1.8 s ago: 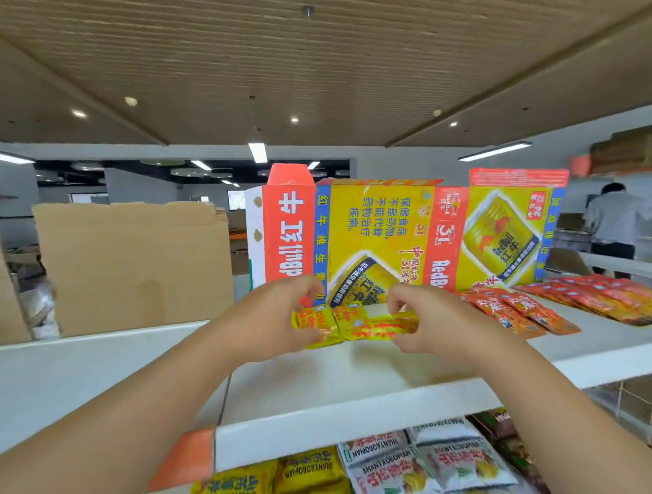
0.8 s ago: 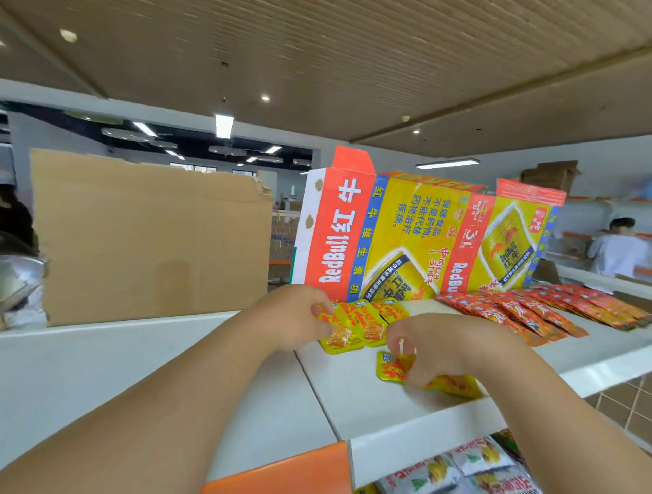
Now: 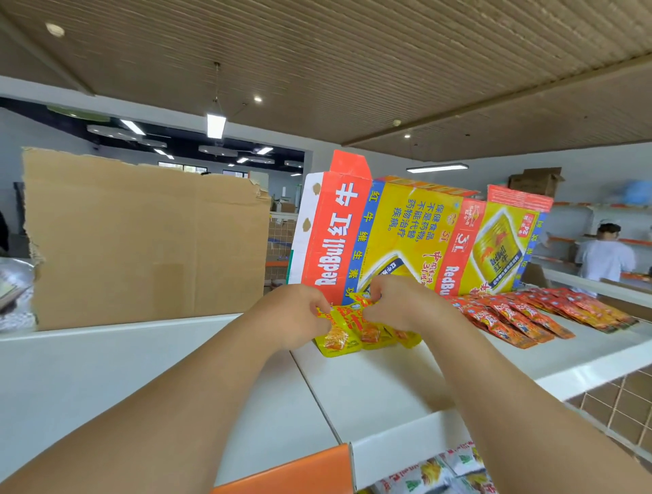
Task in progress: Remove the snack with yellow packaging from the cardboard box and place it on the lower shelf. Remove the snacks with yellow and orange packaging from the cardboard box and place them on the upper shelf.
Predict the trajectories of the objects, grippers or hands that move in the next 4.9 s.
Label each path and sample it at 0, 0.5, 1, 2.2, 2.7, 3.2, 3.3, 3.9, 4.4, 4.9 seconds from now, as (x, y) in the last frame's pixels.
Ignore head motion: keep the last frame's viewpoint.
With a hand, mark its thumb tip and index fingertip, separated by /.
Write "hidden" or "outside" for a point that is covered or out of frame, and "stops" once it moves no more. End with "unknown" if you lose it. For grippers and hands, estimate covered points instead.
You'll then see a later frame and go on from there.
small yellow snack packet: (385, 321) (371, 331) (367, 330) (368, 332) (353, 331) stops
left hand: (330, 323)/(331, 309) (332, 329)/(335, 313) (333, 347)/(338, 324) (339, 348)/(335, 321) (317, 313)/(316, 291) (157, 345)/(159, 307) (91, 351)/(93, 312) outside outside outside
right hand: (368, 310)/(374, 305) (353, 320)/(361, 312) (351, 318)/(361, 313) (356, 316)/(367, 312) (339, 292)/(346, 289) (285, 313)/(281, 309) (248, 317)/(238, 314) outside outside outside

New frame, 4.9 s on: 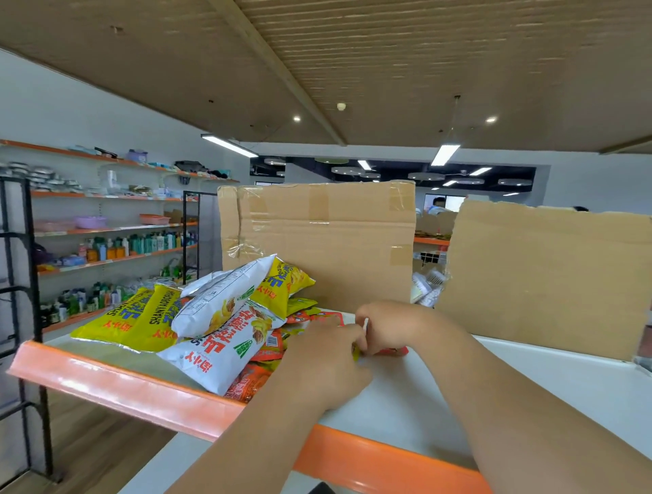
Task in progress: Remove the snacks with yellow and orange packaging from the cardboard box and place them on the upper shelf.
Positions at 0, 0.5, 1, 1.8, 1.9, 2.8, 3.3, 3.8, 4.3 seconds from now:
small yellow snack packet: (354, 349) (358, 334) (351, 362) (363, 357) (362, 358) (396, 326) outside outside outside
small red-orange snack packet: (385, 347) (396, 336) (391, 345) (407, 354) (405, 357) (445, 316) outside outside outside
left hand: (371, 368)/(366, 348) (354, 340)/(361, 331) (341, 334)/(336, 296) (382, 371)/(370, 344) (382, 370)/(365, 342) (410, 355)/(404, 315) outside outside outside
right hand: (363, 353)/(361, 334) (389, 327)/(392, 335) (397, 321)/(387, 325) (401, 349)/(393, 346) (395, 350)/(390, 354) (438, 314)/(440, 304) outside outside outside

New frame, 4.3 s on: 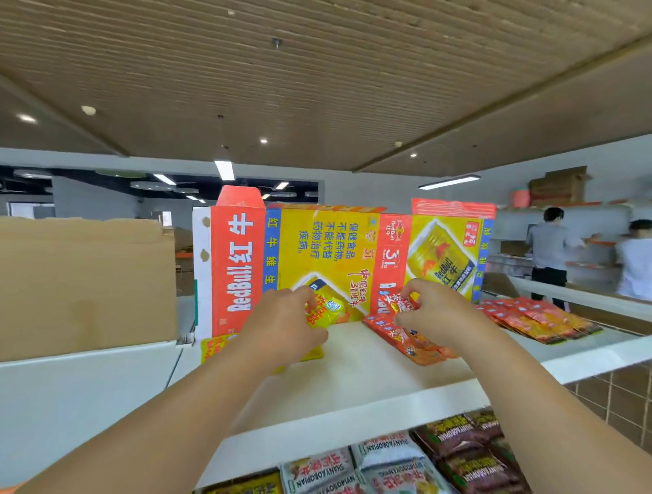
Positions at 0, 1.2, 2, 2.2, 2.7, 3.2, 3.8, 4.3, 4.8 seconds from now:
small yellow snack packet: (321, 307) (305, 333) (300, 334) (309, 331) (297, 338) stops
small red-orange snack packet: (413, 321) (379, 292) (384, 296) (385, 298) (400, 285) (422, 331) (420, 340) (423, 340) (435, 333)
left hand: (323, 327)/(314, 307) (326, 327)/(304, 324) (328, 330)/(303, 319) (338, 320)/(317, 305) (370, 295)/(358, 283) (389, 318)/(383, 314) (389, 321)/(388, 317) (394, 320)/(393, 314) (401, 323)/(396, 312)
right hand: (395, 317)/(400, 299) (349, 296)/(347, 284) (353, 300)/(349, 290) (353, 302)/(353, 295) (376, 285)/(382, 280) (404, 334)/(421, 327) (410, 349)/(423, 341) (409, 334)/(421, 331) (410, 328)/(413, 320)

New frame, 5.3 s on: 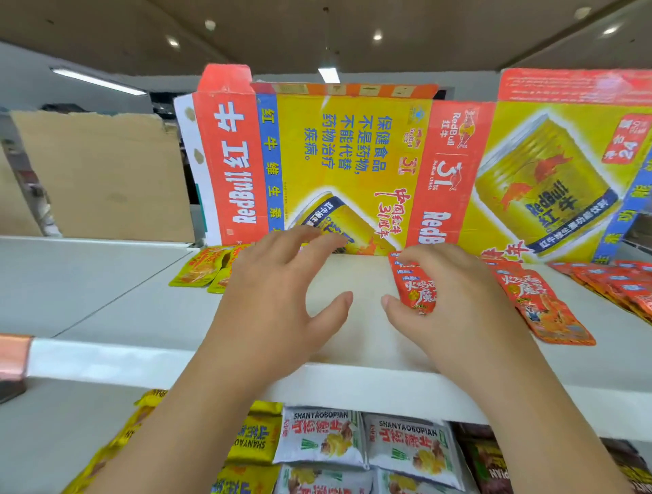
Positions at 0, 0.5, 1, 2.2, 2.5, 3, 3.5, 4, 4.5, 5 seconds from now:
small red-orange snack packet: outside outside outside outside outside outside outside outside outside (6, 253)
left hand: (347, 289)/(341, 239) (227, 280)/(226, 228) outside outside outside outside outside outside outside outside
right hand: (383, 298)/(396, 262) (270, 291)/(280, 254) outside outside outside outside outside outside outside outside

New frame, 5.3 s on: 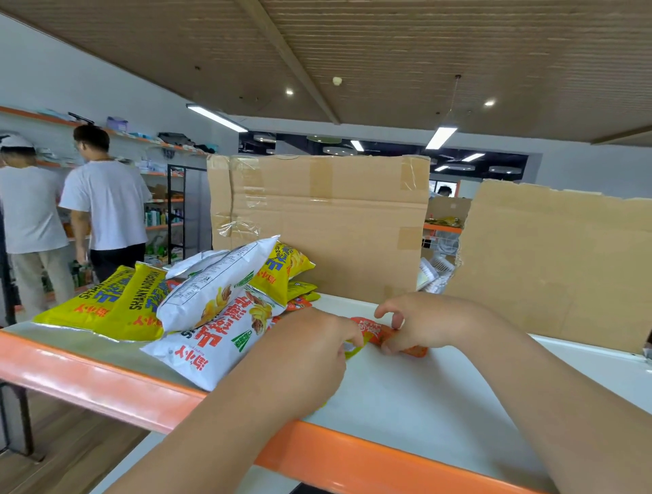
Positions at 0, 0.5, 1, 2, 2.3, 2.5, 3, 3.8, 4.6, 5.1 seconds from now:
small yellow snack packet: (349, 351) (383, 344) (369, 364) (400, 337) (591, 352) outside hidden outside outside outside
small red-orange snack packet: (387, 336) (425, 344) (413, 337) (457, 326) (640, 342) outside hidden outside outside outside
left hand: (342, 341)/(363, 335) (369, 309)/(396, 318) (393, 356)/(394, 335) (412, 348)/(405, 288) (576, 369)/(568, 284) outside outside outside outside outside
right hand: (380, 347)/(374, 312) (402, 342)/(398, 321) (399, 343)/(414, 324) (455, 338)/(478, 331) outside outside unknown

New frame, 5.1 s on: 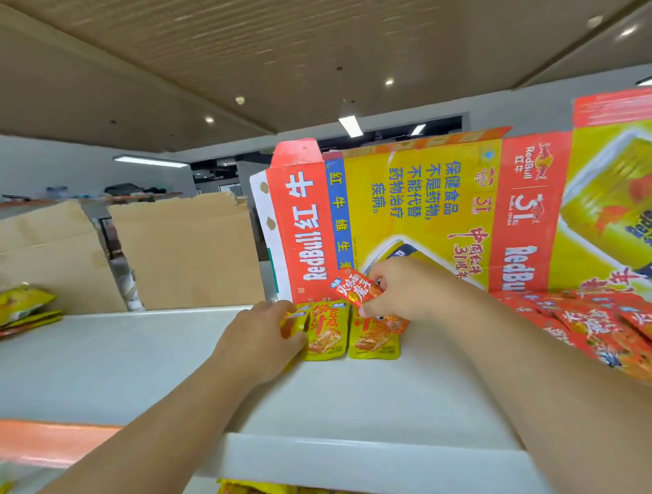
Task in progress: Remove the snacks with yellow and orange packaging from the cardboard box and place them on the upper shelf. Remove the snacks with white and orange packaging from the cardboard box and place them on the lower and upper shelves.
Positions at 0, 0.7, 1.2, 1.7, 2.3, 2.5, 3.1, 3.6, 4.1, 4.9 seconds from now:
small yellow snack packet: (293, 326) (285, 333) (279, 338) stops
small red-orange snack packet: (369, 299) (376, 286) (606, 297) (646, 352) (642, 351) (636, 349) (638, 354) (645, 366) hidden hidden
left hand: (303, 330)/(295, 311) (337, 314)/(326, 283) (539, 293)/(529, 263) (559, 323)/(559, 304) (570, 344)/(567, 324) (569, 351)/(570, 329) (568, 354)/(574, 332) (553, 320)/(560, 305) (351, 303)/(355, 289) outside
right hand: (354, 311)/(371, 296) (372, 298)/(386, 291) (582, 308)/(615, 304) (611, 358)/outside (599, 357)/(647, 337) (601, 356)/(645, 331) (590, 358)/(636, 347) (594, 322)/(610, 304) (360, 268)/(369, 251) outside

